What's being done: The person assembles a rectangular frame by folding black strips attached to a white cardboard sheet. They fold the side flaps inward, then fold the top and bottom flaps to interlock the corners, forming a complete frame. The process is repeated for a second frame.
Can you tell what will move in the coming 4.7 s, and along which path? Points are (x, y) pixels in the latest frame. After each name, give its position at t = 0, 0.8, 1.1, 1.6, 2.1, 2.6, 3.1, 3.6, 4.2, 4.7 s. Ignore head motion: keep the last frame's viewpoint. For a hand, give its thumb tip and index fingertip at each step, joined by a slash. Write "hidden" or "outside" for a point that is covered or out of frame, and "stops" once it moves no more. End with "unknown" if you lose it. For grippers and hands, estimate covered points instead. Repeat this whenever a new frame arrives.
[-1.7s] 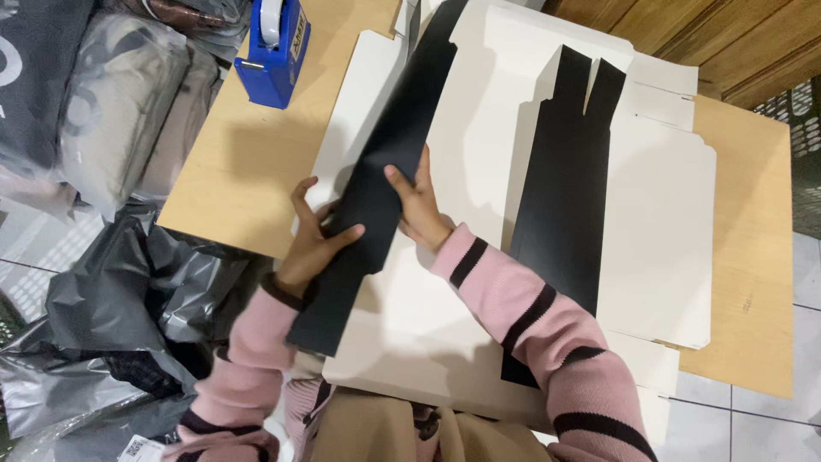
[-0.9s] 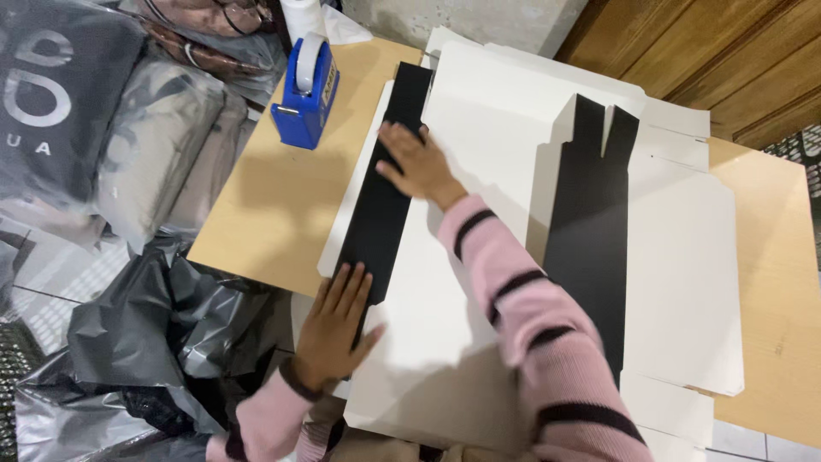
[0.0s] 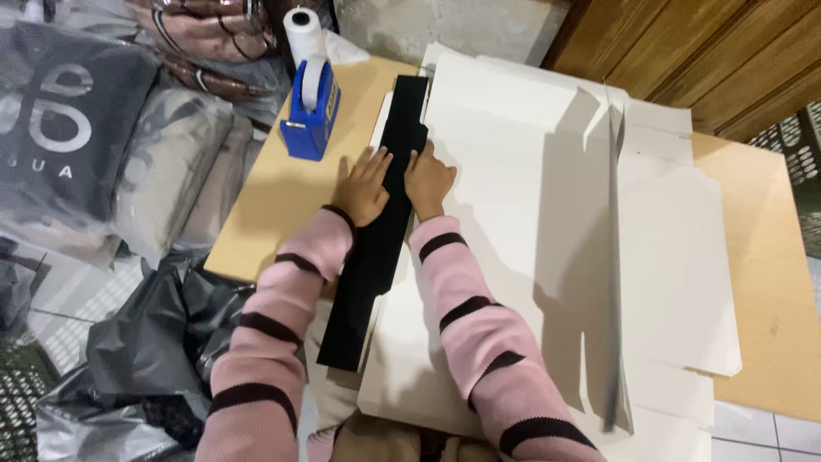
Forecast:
black and white cardboard box blank: (494, 250) (489, 232) (489, 236) (487, 231) (483, 227) (496, 234) (564, 261) (514, 255) (510, 244) (504, 237)
left hand: (382, 192)/(387, 157) (389, 187)/(392, 154) (390, 188)/(393, 154) (389, 184)/(394, 152) (389, 186)/(393, 152) (387, 184)/(394, 150) (424, 200)/(436, 179) (649, 299)/(651, 257) (628, 381)/(640, 332) (600, 329)/(619, 308)
right hand: (415, 151)/(430, 137) (414, 152)/(428, 127) (404, 188)/(430, 152) (405, 223)/(419, 190) (394, 246)/(409, 211) (385, 287)/(379, 249) (678, 309)/(747, 232) (719, 272)/(697, 257) (612, 273)/(626, 244) (630, 246)/(650, 219)

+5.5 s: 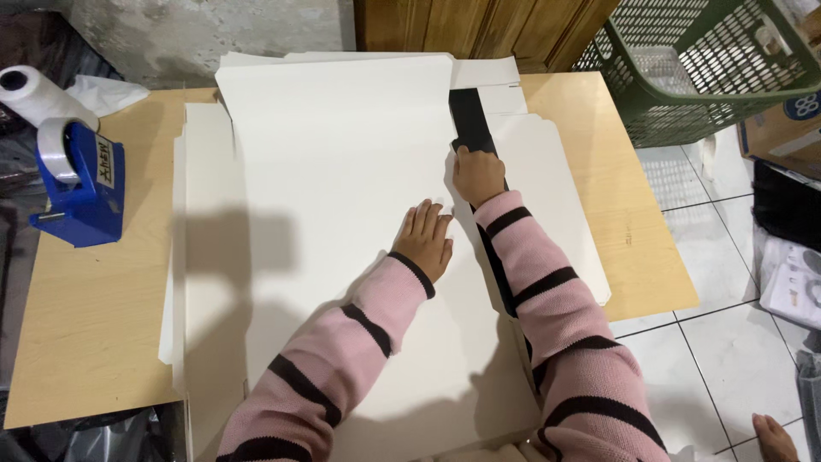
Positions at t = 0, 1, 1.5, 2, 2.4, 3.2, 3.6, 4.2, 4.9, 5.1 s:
black and white cardboard box blank: (357, 257) (355, 241) (354, 234) (355, 232) (357, 232) (366, 247) (370, 241) (364, 225) (376, 219) (378, 221)
left hand: (449, 241)/(444, 214) (447, 239)/(445, 214) (450, 233)/(446, 208) (447, 230)/(445, 206) (450, 231)/(448, 206) (183, 393)/(167, 332) (189, 383)/(224, 360) (214, 368)/(192, 339) (253, 354)/(254, 334) (287, 358)/(312, 348)
right hand: (457, 159)/(465, 163) (469, 190)/(481, 194) (480, 217)/(490, 220) (489, 245)/(494, 238) (504, 277)/(501, 266) (566, 315)/(537, 273) (545, 306)/(513, 296) (526, 302)/(536, 278) (531, 298)/(515, 281) (511, 305)/(477, 304)

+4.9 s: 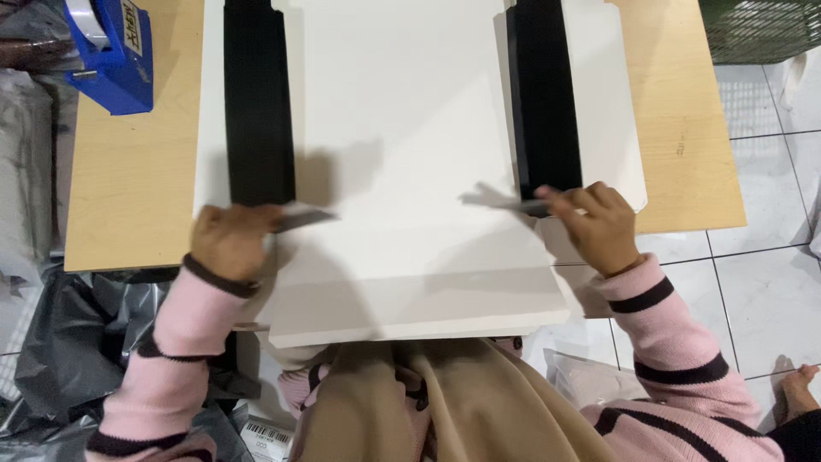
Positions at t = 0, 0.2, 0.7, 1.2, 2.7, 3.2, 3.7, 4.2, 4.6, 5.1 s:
black and white cardboard box blank: (402, 103) (403, 105) (404, 117) (403, 120) (404, 115) (408, 117) (404, 121) (396, 117) (406, 105) (388, 113)
left hand: (274, 232)/(275, 212) (306, 237)/(330, 230) (298, 243)/(309, 241) (285, 302)/(317, 268) (294, 228)/(281, 200) (321, 264)/(315, 230) (308, 272)/(305, 259) (353, 282)/(342, 282) (341, 208)/(359, 199) (366, 260)/(359, 257)
right hand: (558, 205)/(544, 184) (535, 210)/(499, 204) (528, 221)/(518, 216) (533, 238)/(515, 219) (522, 225)/(521, 206) (504, 255)/(502, 223) (512, 256)/(515, 243) (514, 226)/(514, 211) (426, 291)/(439, 268) (430, 288)/(436, 268)

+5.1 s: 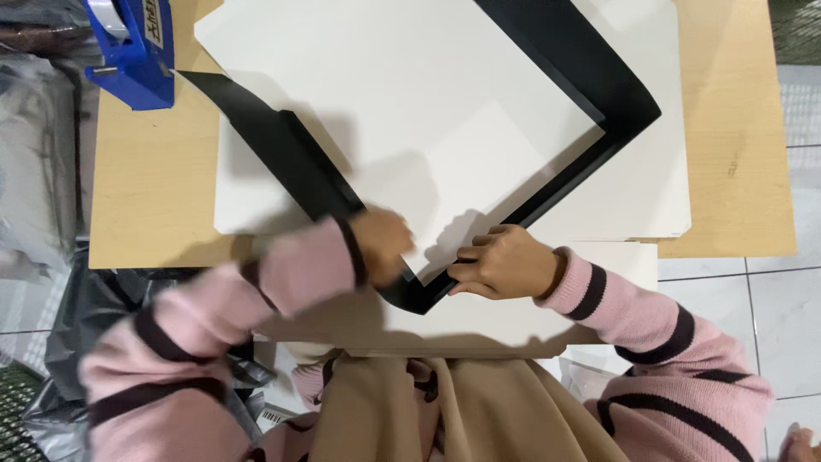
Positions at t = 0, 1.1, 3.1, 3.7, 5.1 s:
black and white cardboard box blank: (417, 109) (407, 120) (407, 98) (399, 127) (385, 135)
left hand: (388, 261)/(380, 257) (392, 294)/(415, 294) (290, 209)/(320, 172) (333, 268)/(353, 261) (414, 296)/(428, 293)
right hand: (453, 294)/(459, 272) (471, 277)/(434, 281) (479, 227)/(477, 213) (496, 149)/(524, 128) (467, 308)/(452, 291)

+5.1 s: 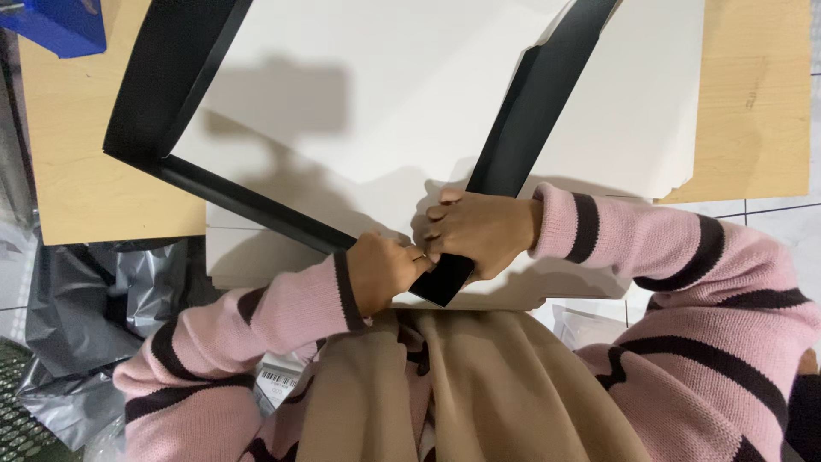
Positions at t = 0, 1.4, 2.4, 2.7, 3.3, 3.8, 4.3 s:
black and white cardboard box blank: (366, 90) (359, 88) (381, 80) (373, 71) (263, 147) (304, 76) (402, 98)
left hand: (407, 268)/(421, 264) (364, 311)/(416, 277) (388, 268)/(395, 270) (390, 273)/(396, 273) (164, 386)/(200, 351) (111, 311)/(137, 286) (354, 236)/(364, 198)
right hand: (463, 279)/(447, 261) (462, 272)/(436, 280) (440, 259)/(417, 250) (443, 262)/(387, 218) (458, 242)/(439, 250) (451, 262)/(422, 254) (626, 176)/(565, 133)

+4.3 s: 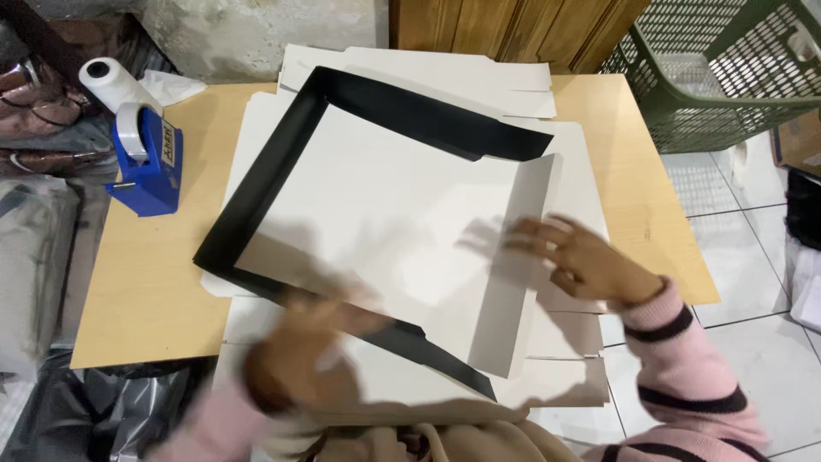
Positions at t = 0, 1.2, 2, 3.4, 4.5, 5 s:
black and white cardboard box blank: (385, 221) (437, 201) (420, 152) (419, 166) (412, 178) (409, 180)
left hand: (345, 330)/(354, 297) (295, 262)/(318, 251) (243, 219)/(246, 191) (317, 240)/(329, 235) (319, 276)/(327, 262) (314, 283)/(255, 230)
right hand: (554, 271)/(503, 241) (593, 267)/(558, 244) (587, 229)/(587, 220) (530, 226)/(525, 216) (533, 254)/(526, 242) (534, 253)/(554, 221)

